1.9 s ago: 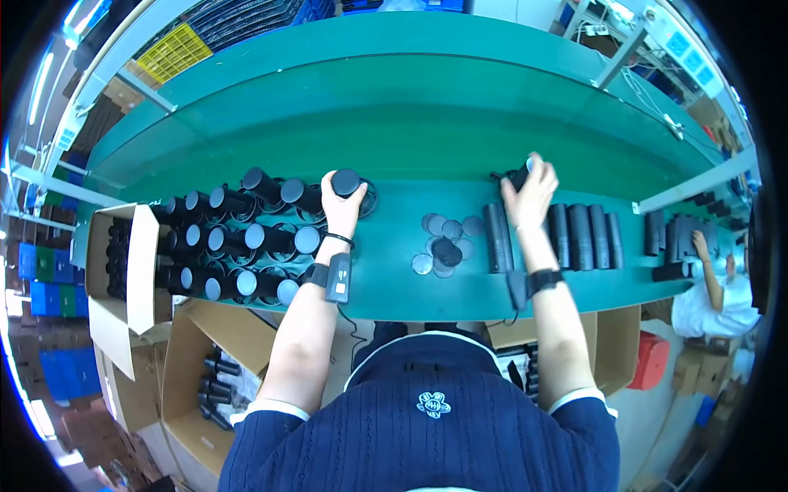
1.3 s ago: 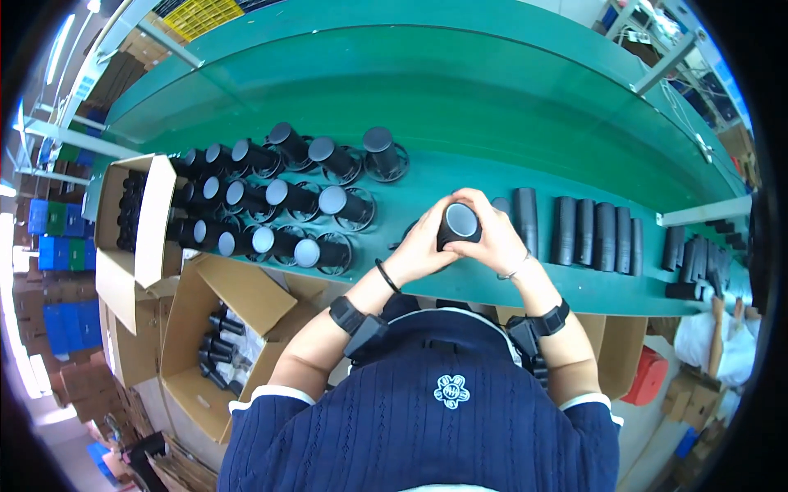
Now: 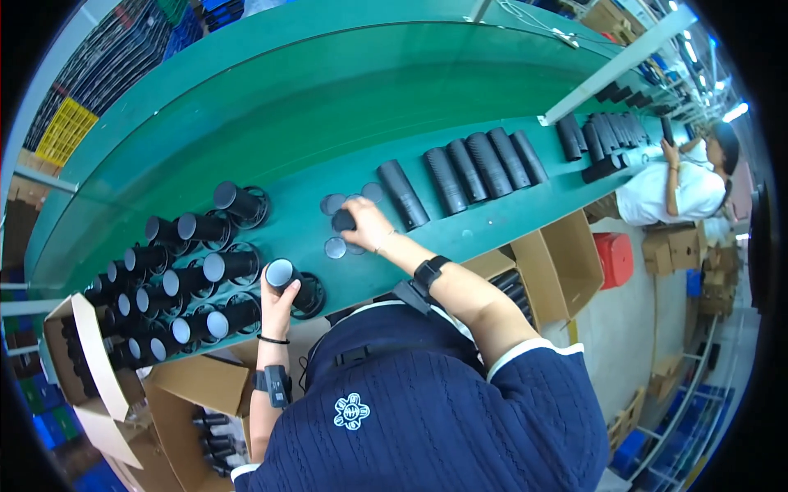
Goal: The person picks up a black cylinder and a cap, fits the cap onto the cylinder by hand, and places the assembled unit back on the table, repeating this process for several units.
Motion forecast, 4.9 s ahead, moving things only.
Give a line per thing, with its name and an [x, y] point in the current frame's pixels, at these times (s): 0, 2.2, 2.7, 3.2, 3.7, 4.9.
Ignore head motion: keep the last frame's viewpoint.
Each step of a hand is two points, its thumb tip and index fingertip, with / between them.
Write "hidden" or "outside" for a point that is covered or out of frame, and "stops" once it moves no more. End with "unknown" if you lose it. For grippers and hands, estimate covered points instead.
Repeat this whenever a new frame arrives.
black cylinder with ring base: [292, 284] [296, 289] [285, 295] [286, 297] [285, 300] [283, 273]
round black cap: [345, 221] [339, 257] [334, 266] [334, 271] [336, 273] [292, 241]
left hand: [299, 284]/[280, 262] [344, 288]/[322, 254] [347, 284]/[325, 253] [345, 282]/[329, 255] [345, 285]/[328, 258] [301, 255]/[286, 234]
right hand: [344, 237]/[341, 211] [348, 270]/[323, 241] [350, 277]/[320, 263] [347, 284]/[318, 267] [339, 280]/[317, 265] [368, 285]/[354, 247]

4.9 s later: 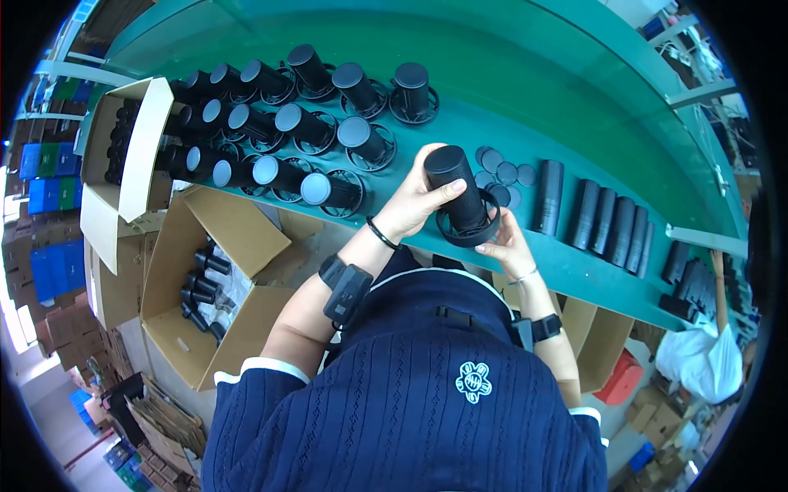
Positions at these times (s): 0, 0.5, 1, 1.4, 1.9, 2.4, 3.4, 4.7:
black cylinder with ring base: [459, 193] [480, 208] [487, 206] [472, 199] [471, 202] [465, 194] [429, 153] [429, 155]
round black cap: [445, 161] [475, 179] [488, 172] [446, 158] hidden hidden [433, 147] [432, 150]
plain black tube: [548, 197] [548, 197] [548, 197] [548, 197] [548, 197] [548, 197] [548, 197] [589, 203]
plain black tube: [582, 214] [582, 214] [582, 214] [582, 214] [582, 214] [582, 214] [582, 214] [609, 219]
left hand: [465, 185]/[454, 154] [486, 209]/[479, 163] [492, 201]/[484, 166] [447, 156]/[459, 166] [444, 157]/[465, 170] [432, 159]/[452, 175] [445, 159]/[415, 137] [359, 251]/[356, 244]
right hand: [478, 251]/[489, 209] [501, 239]/[486, 213] [499, 221]/[467, 224] [518, 220]/[470, 245] [520, 223]/[467, 251] [504, 223]/[478, 242] [498, 233]/[493, 243] [578, 212]/[603, 186]

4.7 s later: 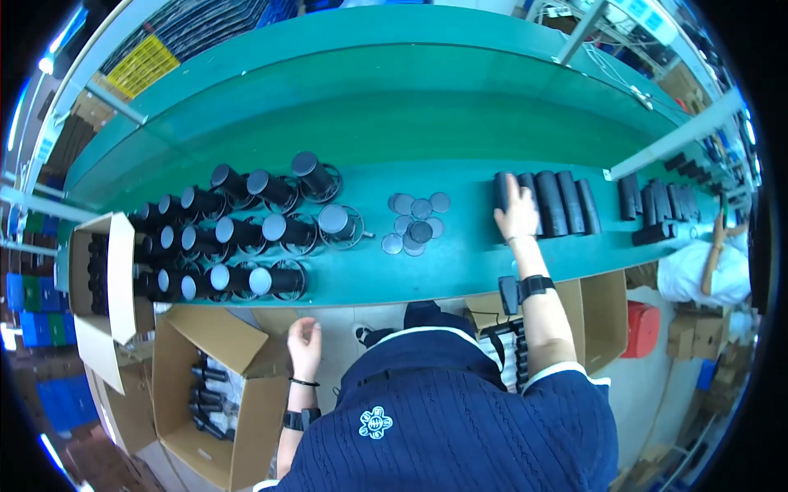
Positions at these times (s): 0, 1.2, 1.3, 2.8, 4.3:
plain black tube: [589, 207] [573, 209] [573, 209] [459, 251] [451, 268]
plain black tube: [505, 197] [488, 220] [488, 220] [492, 210] [492, 210]
plain black tube: [529, 200] [504, 217] [504, 217] [514, 208] [514, 208]
slim black tube: [550, 203] [525, 210] [525, 211] [531, 204] [531, 204]
plain black tube: [561, 203] [543, 212] [542, 212] [550, 204] [550, 204]
round black cap: hidden hidden hidden [462, 243] [461, 260]
left hand: [320, 325]/[315, 320] [489, 225]/[469, 209] [489, 225]/[469, 209] [472, 267]/[457, 230] [466, 280]/[451, 253]
right hand: [500, 211]/[511, 176] [574, 221]/[584, 208] [574, 220]/[584, 208] [472, 247]/[456, 228] [470, 263]/[453, 245]

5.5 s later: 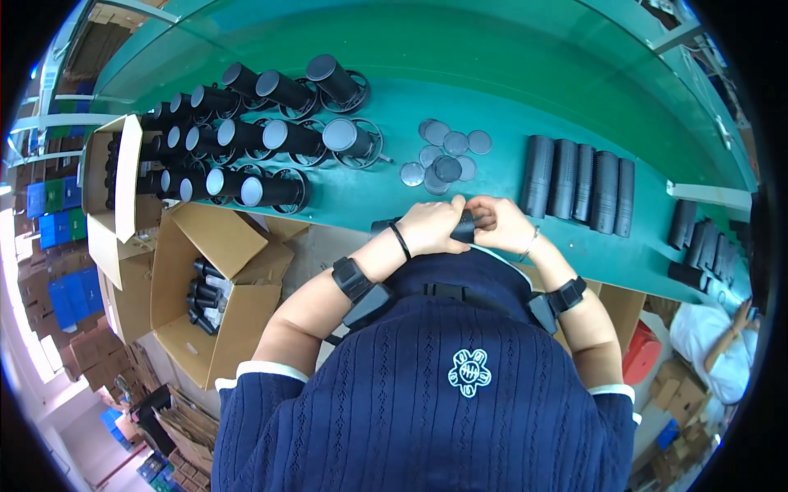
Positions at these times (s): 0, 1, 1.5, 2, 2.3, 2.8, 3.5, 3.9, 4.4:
plain black tube: [425, 228] [393, 206] [424, 209] [431, 205] stops
round black cap: [474, 225] [471, 136] [495, 167] stops
round black cap: hidden hidden [459, 169] [460, 186] [453, 199] stops
left hand: [464, 249]/[454, 211] [399, 195]/[393, 163] [442, 220]/[446, 176] [448, 231]/[450, 183] [453, 231]/[448, 180] [461, 233]/[452, 184] [464, 222]/[454, 187] [462, 218]/[452, 186] [460, 217]/[452, 188]
right hand: [474, 236]/[464, 213] [465, 135]/[466, 131] [470, 170]/[460, 165] [467, 206]/[453, 166] [462, 223]/[450, 183] stops

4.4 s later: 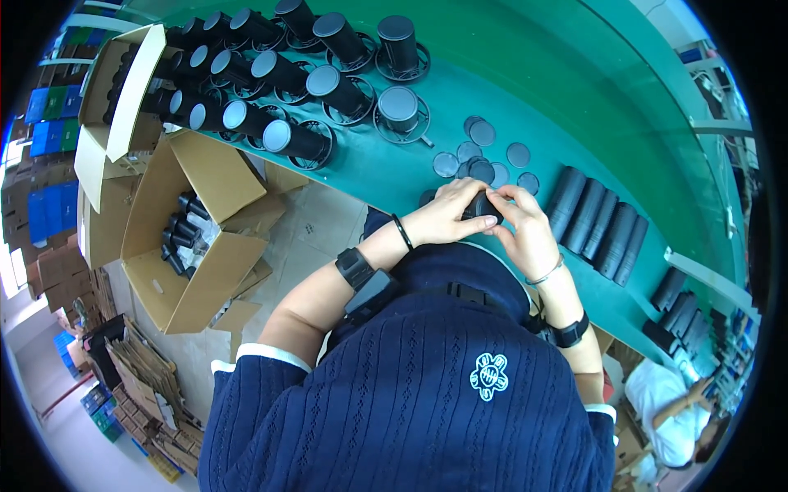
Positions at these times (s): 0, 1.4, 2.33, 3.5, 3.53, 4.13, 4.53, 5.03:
plain black tube: [465, 204] [467, 209] [468, 206] [456, 203] [456, 203] [443, 203] [450, 199] [452, 191]
round black cap: [491, 207] [478, 206] [480, 202] [464, 196] [463, 196] [454, 201] [456, 196] [458, 183]
left hand: [492, 224]/[488, 192] [477, 236]/[475, 172] [480, 229]/[474, 182] [469, 221]/[463, 172] [468, 222]/[463, 173] [452, 229]/[455, 175] [460, 221]/[454, 162] [451, 205]/[450, 159]
right hand: [491, 230]/[490, 192] [480, 223]/[478, 182] [482, 228]/[479, 182] [470, 206]/[466, 173] [468, 206]/[464, 174] [467, 201]/[462, 184] [464, 177]/[452, 178] [444, 207]/[460, 160]

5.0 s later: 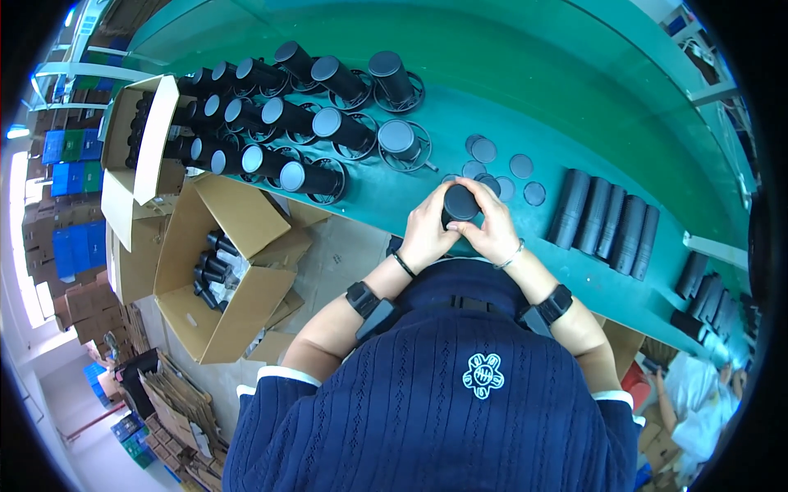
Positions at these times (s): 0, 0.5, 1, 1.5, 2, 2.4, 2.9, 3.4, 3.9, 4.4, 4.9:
plain black tube: [457, 210] [458, 213] [458, 214] [467, 218] [475, 217] [474, 233] [442, 214] [440, 213] [470, 221] [474, 214] [475, 221]
round black cap: [462, 203] [465, 206] [463, 207] [477, 215] [489, 212] [491, 230] [523, 185] hidden hidden hidden hidden
round black cap: hidden hidden hidden hidden hidden hidden hidden [479, 146] [502, 195] [506, 206] [492, 217]
left hand: [459, 224]/[452, 181] [465, 231]/[453, 180] [465, 226]/[457, 190] [474, 237]/[471, 191] [486, 238]/[485, 191] [485, 258]/[491, 213] [458, 232]/[453, 189] [459, 217]/[453, 179] [485, 238]/[496, 197] [486, 238]/[483, 192] [487, 243]/[491, 199]
right hand: [451, 226]/[460, 181] [462, 232]/[464, 180] [462, 230]/[466, 182] [479, 238]/[475, 193] [488, 240]/[483, 190] [496, 249]/[481, 213] [525, 178]/[530, 178] [482, 166]/[474, 159] [510, 199]/[497, 175] [506, 231]/[500, 186] [497, 241]/[489, 198]

